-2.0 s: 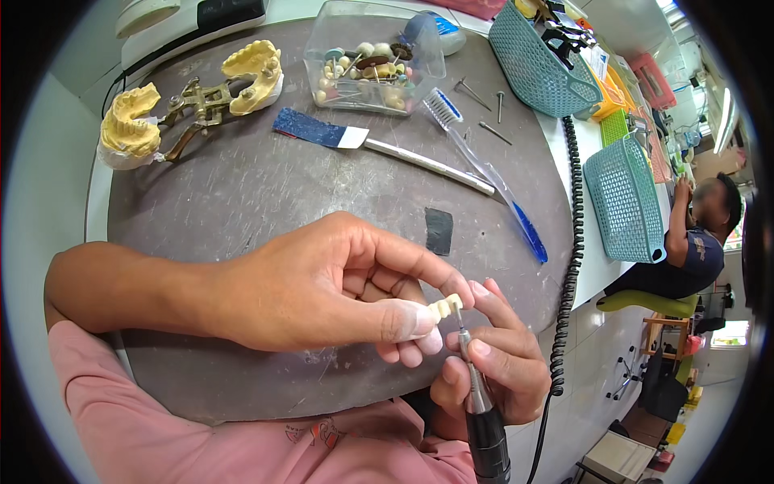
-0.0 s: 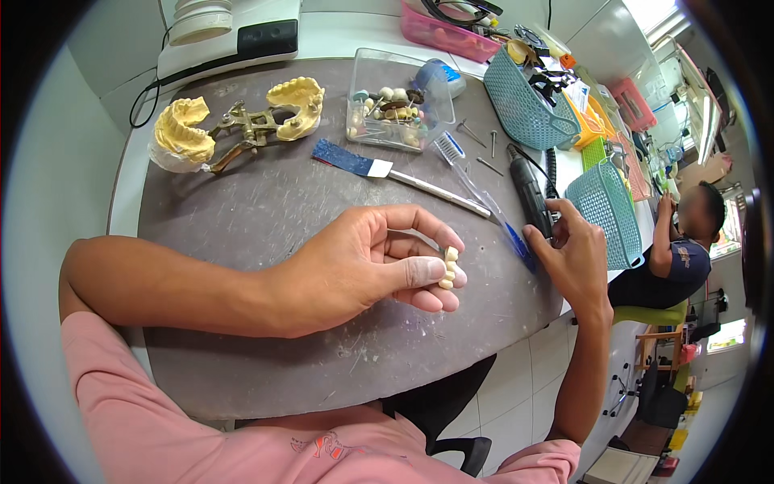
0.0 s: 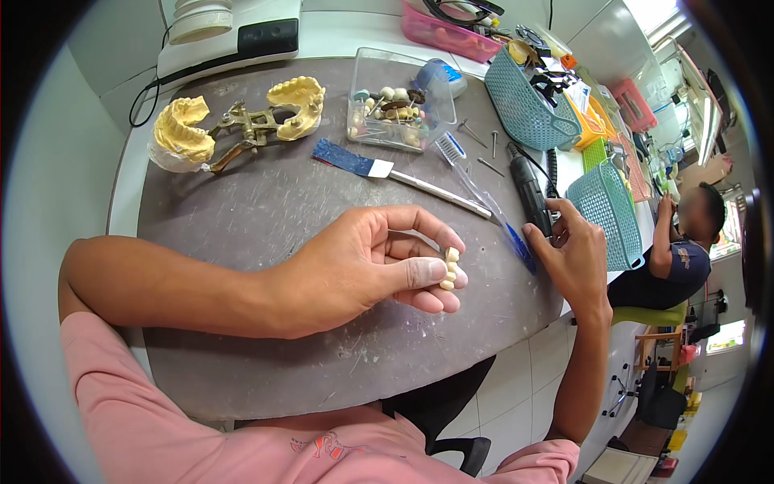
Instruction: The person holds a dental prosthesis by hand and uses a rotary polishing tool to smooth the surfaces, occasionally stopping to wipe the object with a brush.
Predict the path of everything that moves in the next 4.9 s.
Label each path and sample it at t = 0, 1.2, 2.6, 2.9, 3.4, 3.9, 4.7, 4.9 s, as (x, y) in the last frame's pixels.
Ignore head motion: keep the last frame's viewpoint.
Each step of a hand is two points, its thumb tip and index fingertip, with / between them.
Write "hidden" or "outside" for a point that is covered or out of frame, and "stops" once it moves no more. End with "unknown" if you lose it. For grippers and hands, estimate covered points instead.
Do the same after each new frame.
clear and blue toothbrush: (486, 198) (518, 266) (502, 296) (532, 284) (533, 301) (506, 292) (468, 246) (461, 268)
left hand: (444, 265)/(457, 251) (449, 270)/(465, 245) (447, 283)/(464, 250) (446, 274)/(463, 245) (445, 263)/(460, 254) (441, 260)/(455, 248) (444, 265)/(463, 254) (447, 267)/(465, 257)
right hand: (532, 232)/(549, 211) (531, 277)/(529, 243) (526, 309)/(513, 275) (545, 302)/(544, 267) (539, 314)/(537, 283) (517, 298)/(516, 264) (494, 259)/(490, 237) (555, 240)/(539, 217)

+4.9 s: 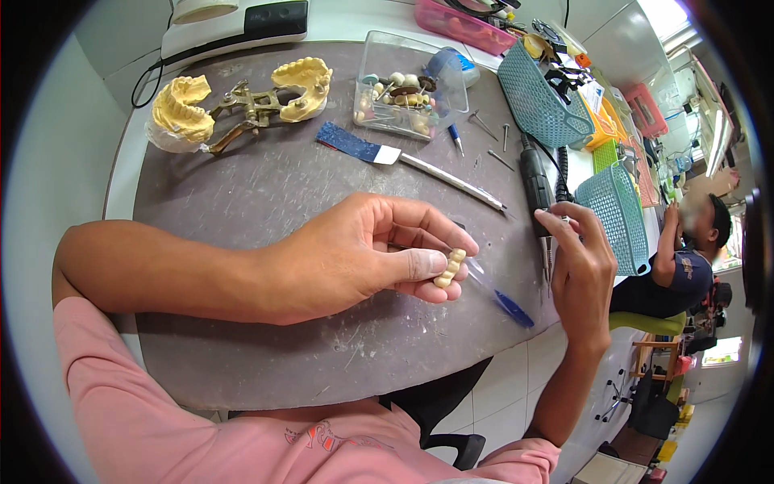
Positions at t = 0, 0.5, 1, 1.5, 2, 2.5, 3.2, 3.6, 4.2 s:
ivory dental bridge: (450, 269) (435, 259) (386, 228) (338, 199) stops
black and silver rotary handpiece: (537, 196) (537, 196) (648, 270) (583, 345) (568, 334) (553, 303) (548, 307) (543, 303) (535, 299)
thin metal bur: (548, 278) (548, 278) (590, 266) (640, 249) (647, 247) (567, 196) (517, 148) (496, 150) (497, 160)
bur with gray-green stone tip: (501, 160) (501, 160) (501, 160) (501, 160) (501, 160) (501, 160) (501, 160) (501, 160) (577, 185)
left hand: (452, 259)/(470, 250) (434, 281)/(453, 262) (375, 234)/(412, 195) (548, 395)/(569, 331) (555, 368)/(558, 339) (557, 344)/(544, 321) (548, 350)/(536, 327) (545, 350)/(531, 330) (536, 348)/(530, 328)
right hand: (562, 238)/(547, 213) (556, 238)/(544, 219) (680, 319)/(696, 234) (616, 348)/(576, 309) (594, 348)/(560, 321) (576, 267)/(559, 233) (525, 145)/(524, 140) (508, 155)/(506, 144) (580, 165)/(571, 134)

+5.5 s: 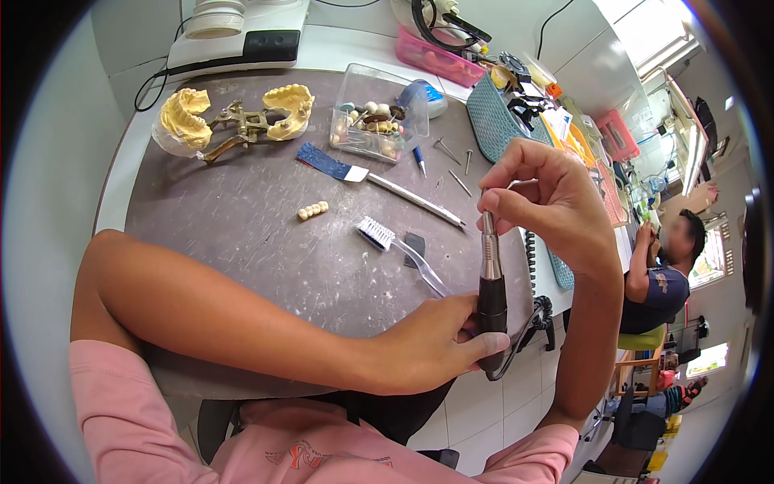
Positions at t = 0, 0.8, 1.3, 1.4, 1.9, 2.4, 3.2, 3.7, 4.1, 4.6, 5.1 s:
ivory dental bridge: (313, 211) (313, 211) (313, 211) (313, 211) (313, 211) (314, 210) (316, 209) (377, 246) (428, 277) (435, 296) (437, 306)
black and silver rotary handpiece: (492, 299) (472, 277) (476, 287) (478, 314) (457, 397) (454, 436) (476, 318) (529, 301) (511, 367) (502, 376) (499, 384)
clear and blue toothbrush: (418, 261) (418, 261) (418, 261) (418, 261) (418, 261) (418, 261) (448, 259) (503, 237) (482, 222) stops
bur with gray-green stone tip: (485, 206) (442, 187) (436, 205) (391, 237) (360, 472) (430, 380) (508, 226) (501, 244) (492, 264) (475, 285) (462, 309)
left hand: (502, 340)/(498, 329) (490, 320)/(483, 317) (488, 336)/(494, 318) (475, 355)/(492, 329) (443, 402)/(483, 400) (359, 269)/(422, 247) (285, 218)/(311, 191) (325, 226)/(346, 204) (423, 290)/(437, 279) (428, 315)/(449, 285) (433, 329)/(453, 302)
right hand: (486, 197)/(490, 190) (454, 289)/(497, 283) (480, 292)/(484, 278) (482, 348)/(492, 308) (441, 458)/(382, 441) (404, 469)/(387, 450) (477, 280)/(492, 274) (512, 248)/(530, 251) (479, 352)/(493, 278) (462, 327)/(494, 306) (458, 338)/(486, 326)

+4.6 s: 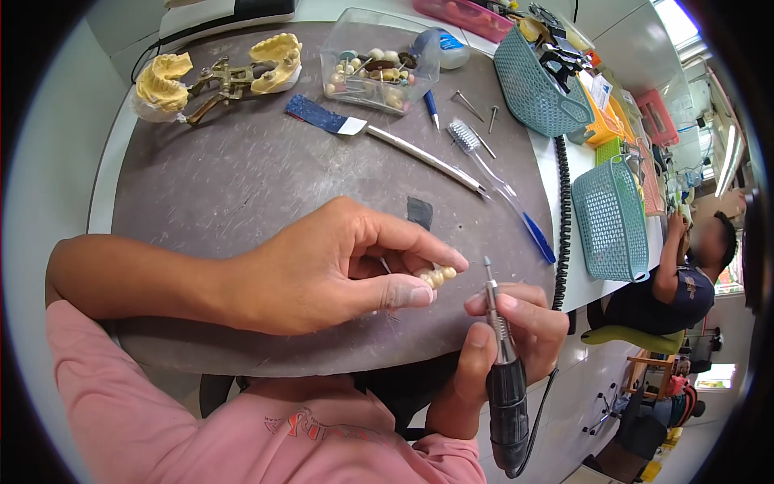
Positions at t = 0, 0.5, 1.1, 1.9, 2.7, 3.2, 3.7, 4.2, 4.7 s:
black and silver rotary handpiece: (505, 385) (499, 394) (496, 393) (498, 390) (495, 395) (491, 390) (490, 391) stops
bur with gray-green stone tip: (489, 267) (470, 295) (458, 300) (462, 293) (457, 298) (463, 291) (461, 291) (460, 293) (451, 297)
left hand: (425, 300)/(458, 265) (427, 318)/(459, 286) (425, 319)/(453, 286) (421, 314)/(451, 285) (425, 309)/(455, 281) (429, 308)/(456, 283) stops
right hand: (465, 318)/(509, 296) (459, 331)/(496, 320) (447, 330)/(481, 321) (446, 325)/(481, 318) (442, 328)/(475, 319) stops

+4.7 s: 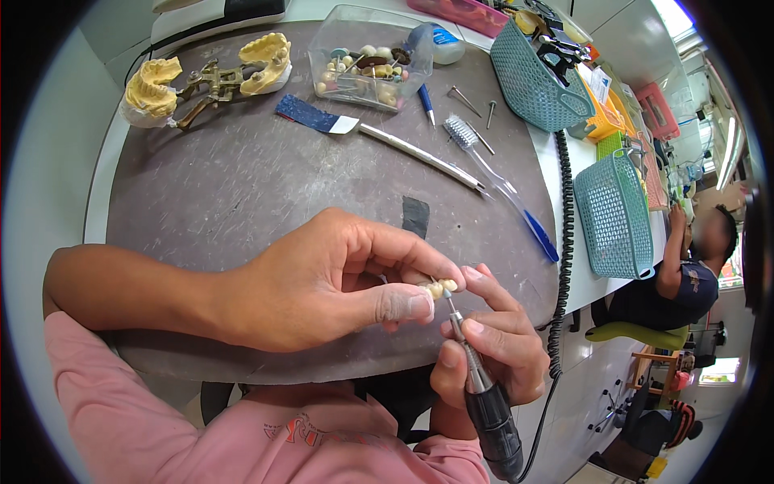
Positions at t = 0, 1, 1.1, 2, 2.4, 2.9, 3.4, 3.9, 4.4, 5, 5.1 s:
bur with gray-green stone tip: (450, 300) (459, 289) (459, 289) (466, 292) (462, 291) stops
right hand: (438, 328)/(473, 323) (435, 325)/(473, 317) (438, 325)/(476, 316) (456, 327)/(488, 317) (447, 321)/(479, 315) unknown

